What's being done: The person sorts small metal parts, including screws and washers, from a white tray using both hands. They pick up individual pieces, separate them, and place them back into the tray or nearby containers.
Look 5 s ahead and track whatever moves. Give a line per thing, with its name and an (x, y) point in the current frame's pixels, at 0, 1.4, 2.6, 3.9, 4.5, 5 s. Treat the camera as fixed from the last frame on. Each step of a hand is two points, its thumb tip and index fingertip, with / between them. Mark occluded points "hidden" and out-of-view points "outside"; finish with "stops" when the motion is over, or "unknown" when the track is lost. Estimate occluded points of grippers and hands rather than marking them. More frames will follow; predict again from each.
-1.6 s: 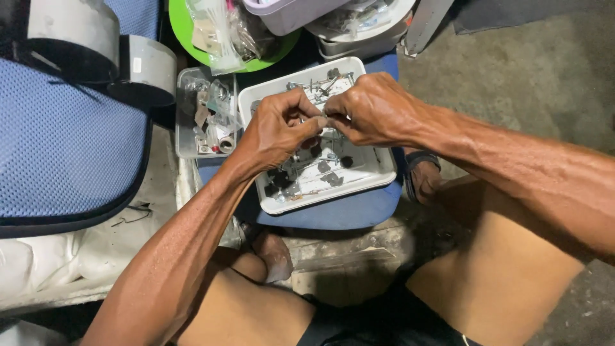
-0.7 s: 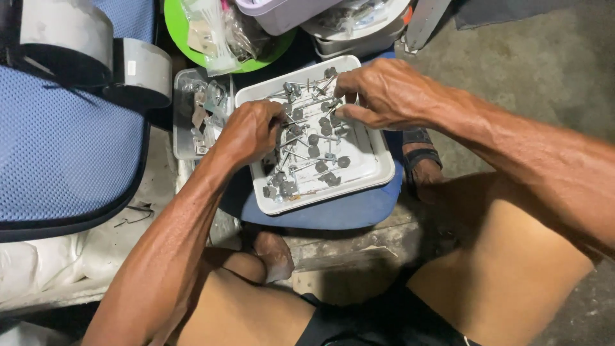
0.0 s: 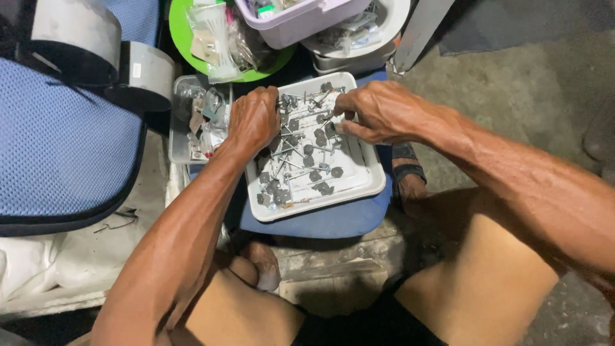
metal roofing nail: hidden (319, 103) (299, 118) (299, 106) (302, 107) hidden
left hand: (274, 115)/(272, 106) (306, 109)/(305, 92) (284, 118)/(289, 113) (297, 111)/(293, 108) (279, 126)/(276, 119) (290, 109)/(286, 109)
right hand: (346, 128)/(343, 119) (343, 105)/(341, 103) (312, 115)/(316, 112) (314, 102)/(309, 93) (329, 101)/(331, 97) (340, 117)/(336, 112)

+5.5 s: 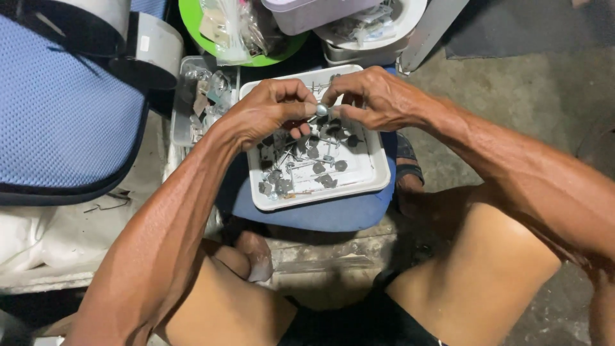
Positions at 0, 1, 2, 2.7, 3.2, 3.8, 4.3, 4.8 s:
metal roofing nail: (321, 111) (313, 97) (335, 110) hidden hidden hidden hidden hidden
metal roofing nail: hidden hidden hidden hidden (334, 101) (330, 93) (347, 71) hidden
left hand: (313, 112)/(314, 111) (301, 103)/(302, 97) (324, 108)/(312, 108) (295, 91)/(301, 97) (325, 108)/(322, 104) (324, 103)/(319, 97) (320, 85)/(312, 79) (298, 104)/(295, 104)
right hand: (333, 109)/(328, 106) (327, 93)/(332, 96) (348, 113)/(354, 105) (351, 126)/(353, 115) (342, 100)/(345, 96) (338, 94)/(335, 86) (374, 69)/(369, 65) (364, 107)/(359, 88)

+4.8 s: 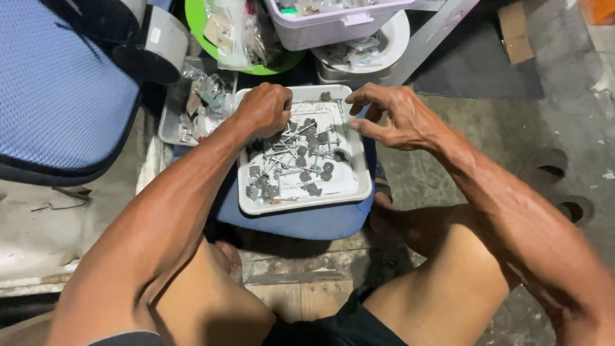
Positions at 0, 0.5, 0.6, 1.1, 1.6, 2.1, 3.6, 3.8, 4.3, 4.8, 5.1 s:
metal roofing nail: hidden hidden hidden (320, 120) (331, 111) (336, 118) hidden hidden hidden hidden hidden
pile of nails and dark washers: (296, 156) (296, 156) (296, 156) (296, 156) (296, 156) (296, 156) (305, 175) (300, 167) (271, 172) (299, 157) (304, 158)
left hand: (286, 114)/(283, 115) (283, 120)/(282, 120) (281, 117)/(280, 121) (315, 116)/(321, 114) (323, 110)/(318, 106) (341, 115)/(335, 114) (290, 175)/(296, 145) (283, 156)/(288, 132) (263, 107)/(274, 103) (267, 154)/(269, 131) (290, 191)/(291, 127)
right hand: (354, 121)/(350, 104) (348, 127)/(344, 119) (343, 131)/(341, 123) (330, 122)/(327, 124) (341, 112)/(343, 116) (345, 118)/(346, 121) (324, 190)/(308, 164) (311, 165)/(314, 121) (262, 203)/(257, 175) (306, 140)/(301, 134) (331, 188)/(302, 133)

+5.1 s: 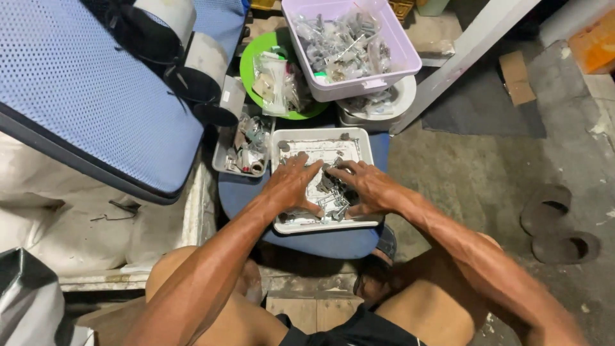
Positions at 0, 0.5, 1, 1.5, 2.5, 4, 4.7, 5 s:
pile of nails and dark washers: (331, 190) (332, 179) stops
left hand: (318, 218)/(320, 165) (311, 189)/(312, 181) (307, 172)/(308, 172) (313, 177)/(307, 183) (317, 162)/(313, 153) (322, 164)/(321, 161) stops
right hand: (352, 216)/(329, 170) (345, 177)/(343, 163) (344, 167)/(339, 159) (342, 211)/(338, 201) (325, 169)/(321, 169) (340, 163)/(340, 150) (326, 172)/(323, 163) (326, 168)/(327, 159)

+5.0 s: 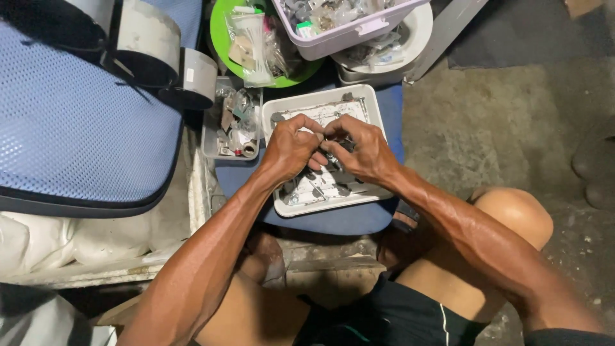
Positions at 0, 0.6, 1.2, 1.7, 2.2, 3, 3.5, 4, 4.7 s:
metal roofing nail: (322, 138) (309, 109) (309, 109) (309, 109) hidden hidden hidden hidden hidden
metal roofing nail: hidden hidden hidden (309, 137) (324, 140) (316, 119) (316, 119) hidden hidden
metal roofing nail: hidden hidden hidden hidden hidden hidden hidden (347, 141) (323, 123)
left hand: (318, 139)/(322, 135) (304, 139)/(305, 139) (307, 150)/(316, 144) (302, 138)/(310, 139) (310, 143)/(316, 138) (304, 148)/(310, 150) (306, 155)/(310, 147) (317, 141)/(316, 141) (310, 126)/(314, 119)
right hand: (326, 144)/(326, 134) (340, 114)/(335, 104) (350, 140)/(341, 135) (351, 147)/(340, 137) (339, 147)/(328, 138) (347, 137)/(339, 125) (342, 166)/(344, 161) (362, 139)/(350, 136) (340, 131)/(331, 126)

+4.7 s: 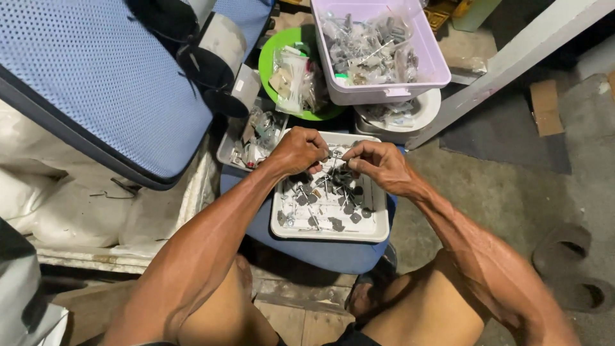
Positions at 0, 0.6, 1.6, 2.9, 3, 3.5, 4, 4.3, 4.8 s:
left hand: (323, 155)/(327, 150) (332, 164)/(339, 162) (307, 170)/(307, 171) (341, 183)/(345, 181) (342, 179)/(346, 181) (334, 167)/(339, 159) (334, 164)/(338, 156) (333, 163)/(336, 156) (336, 153)/(339, 148)
right hand: (350, 165)/(343, 159) (345, 168)/(343, 161) (354, 185)/(344, 177) (364, 174)/(352, 167) (367, 168)/(352, 164) (369, 154)/(362, 138) (357, 146)/(356, 134) (348, 152)/(347, 142) (344, 147)/(338, 144)

